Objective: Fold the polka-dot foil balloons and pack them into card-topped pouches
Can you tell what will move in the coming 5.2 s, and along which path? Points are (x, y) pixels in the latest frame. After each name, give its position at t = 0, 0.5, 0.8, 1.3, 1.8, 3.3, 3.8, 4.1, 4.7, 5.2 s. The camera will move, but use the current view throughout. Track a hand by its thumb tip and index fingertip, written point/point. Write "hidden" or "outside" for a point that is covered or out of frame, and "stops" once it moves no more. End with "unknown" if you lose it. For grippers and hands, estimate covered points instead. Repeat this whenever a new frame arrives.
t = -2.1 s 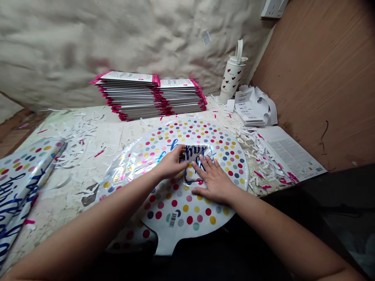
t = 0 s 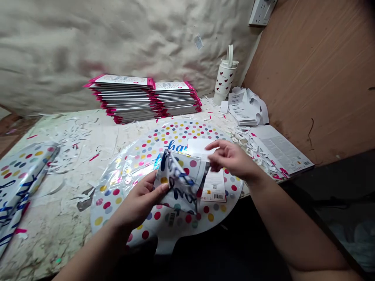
polka-dot happy birthday foil balloon: (182, 182) (200, 191) (229, 147) (214, 150) (208, 153) (197, 150) hidden hidden hidden hidden
white pouch with pink card top: (210, 172) (204, 157) (206, 170) (194, 211) (200, 212) (196, 147) (214, 199) (215, 200) (217, 199) (219, 201)
left hand: (170, 185)/(173, 171) (186, 188)/(193, 179) (201, 212)/(204, 190) (211, 177)/(201, 171) (210, 177)/(210, 181) unknown
right hand: (208, 162)/(206, 149) (217, 197)/(203, 185) (232, 148)/(231, 144) (217, 151)/(216, 148) (208, 154)/(210, 151) (215, 156)/(215, 137) (204, 174)/(200, 175) (205, 175)/(202, 179) (210, 177)/(205, 179) (214, 180)/(210, 181)

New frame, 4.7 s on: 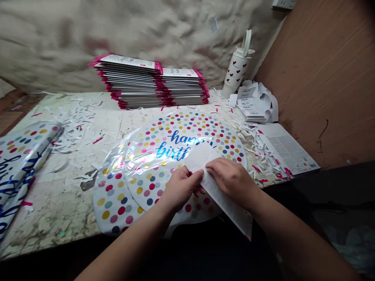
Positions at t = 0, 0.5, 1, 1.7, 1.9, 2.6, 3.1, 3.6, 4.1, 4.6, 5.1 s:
white pouch with pink card top: (220, 191) (222, 194) (243, 191) (226, 167) (206, 174) (201, 170) (215, 182) (210, 165) (239, 160) (223, 63) (177, 67)
left hand: (206, 172)/(203, 185) (207, 170)/(208, 189) (223, 173)/(223, 188) (195, 190)/(186, 170) (194, 205)/(204, 197) (198, 193)/(195, 189) (188, 207)/(190, 215) (195, 180)/(195, 183) (201, 160)/(211, 148) (199, 79)/(211, 69) (174, 83)/(179, 73)
right hand: (214, 169)/(208, 171) (218, 172)/(213, 172) (258, 172)/(257, 176) (244, 174)/(236, 171) (229, 187)/(219, 183) (210, 192)/(212, 190) (234, 221)/(217, 209) (204, 200)/(201, 179) (247, 163)/(250, 137) (265, 129)/(263, 123) (223, 195)/(214, 185)

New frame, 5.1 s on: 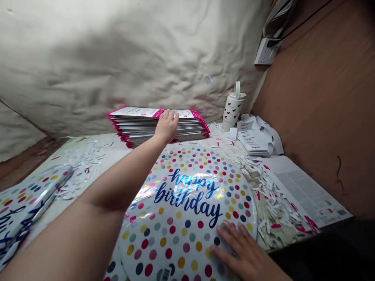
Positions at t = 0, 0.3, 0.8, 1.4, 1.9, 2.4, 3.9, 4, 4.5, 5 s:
polka-dot happy birthday foil balloon: (190, 203) (190, 199) (191, 201) (192, 201) (193, 178) (188, 179) (167, 174) (166, 173) (188, 154) (201, 213)
left hand: (177, 127)/(181, 118) (204, 275)/(205, 277) (191, 256)/(191, 259) (139, 255)/(162, 233) (141, 192)/(140, 196) (169, 225)/(167, 198) (178, 239)/(179, 237) (141, 220)/(147, 215) (161, 229)/(157, 200) (146, 209)/(150, 211)
right hand: (231, 265)/(219, 249) (234, 257)/(220, 252) outside/(210, 259) (248, 254)/(223, 234) (239, 178)/(239, 184) (208, 184)/(215, 168) (154, 213)/(147, 196) (149, 214)/(148, 199) (201, 154)/(195, 150) (212, 251)/(195, 242)

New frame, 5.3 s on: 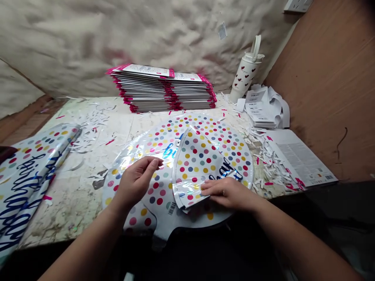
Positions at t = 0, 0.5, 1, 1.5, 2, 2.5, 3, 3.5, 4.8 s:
polka-dot happy birthday foil balloon: (200, 169) (226, 157) (202, 173) (202, 172) (200, 169) (201, 166) (202, 160) (202, 163) (206, 166)
left hand: (157, 162)/(161, 163) (218, 179)/(222, 167) (166, 132)/(165, 123) (216, 167)/(218, 149) (214, 164)/(218, 150) (191, 157)/(193, 143) (209, 193)/(209, 168) (201, 184)/(204, 165) (200, 164)/(196, 170)
right hand: (211, 201)/(199, 196) (257, 146)/(252, 147) (219, 199)/(206, 195) (230, 189)/(234, 164) (224, 183)/(213, 179) (229, 183)/(220, 184) (232, 160)/(231, 153) (223, 182)/(217, 177) (209, 173)/(207, 156)

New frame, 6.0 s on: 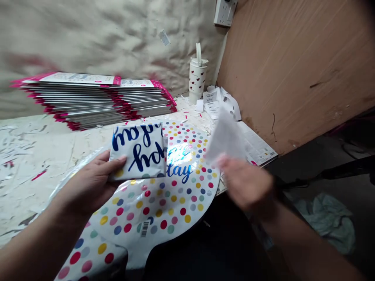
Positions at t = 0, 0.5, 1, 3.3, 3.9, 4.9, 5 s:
polka-dot happy birthday foil balloon: (138, 151) (176, 180) (183, 149) (152, 168) hidden hidden hidden
white pouch with pink card top: (226, 139) (173, 153) hidden (149, 163) (177, 210) (175, 211) (167, 201)
left hand: (131, 159)/(134, 151) (155, 188)/(159, 168) unknown
right hand: (230, 180)/(220, 167) (188, 174)/(180, 164) (187, 149)/(189, 149) (163, 183)/(165, 155) (178, 161)/(176, 163) (186, 183)/(188, 188) (209, 176)/(212, 180)

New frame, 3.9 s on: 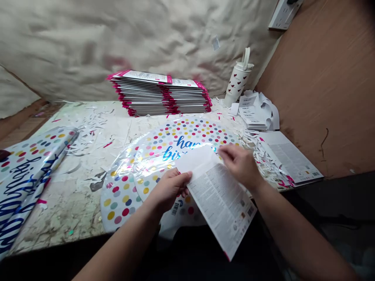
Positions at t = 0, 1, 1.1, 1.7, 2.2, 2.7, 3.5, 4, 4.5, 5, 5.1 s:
white pouch with pink card top: (218, 195) (218, 195) (212, 185) (195, 172) (193, 165) (200, 171) (206, 158) (224, 134) (141, 68) (134, 68) (134, 68)
left hand: (195, 172)/(195, 177) (203, 179)/(200, 187) (195, 175)/(194, 181) (183, 192)/(193, 185) (192, 189)/(188, 182) (191, 187)/(191, 194) (194, 176)/(194, 178) (192, 158)/(205, 141) (141, 78)/(149, 74) (189, 171)/(188, 175) (195, 205)/(194, 209)
right hand: (219, 153)/(215, 155) (223, 176)/(224, 180) (246, 175)/(248, 179) (218, 189)/(208, 185) (212, 191)/(205, 184) (216, 208)/(204, 199) (204, 178)/(202, 176) (235, 151)/(232, 139) (232, 148)/(230, 141) (221, 198)/(208, 192) (224, 195)/(211, 189)

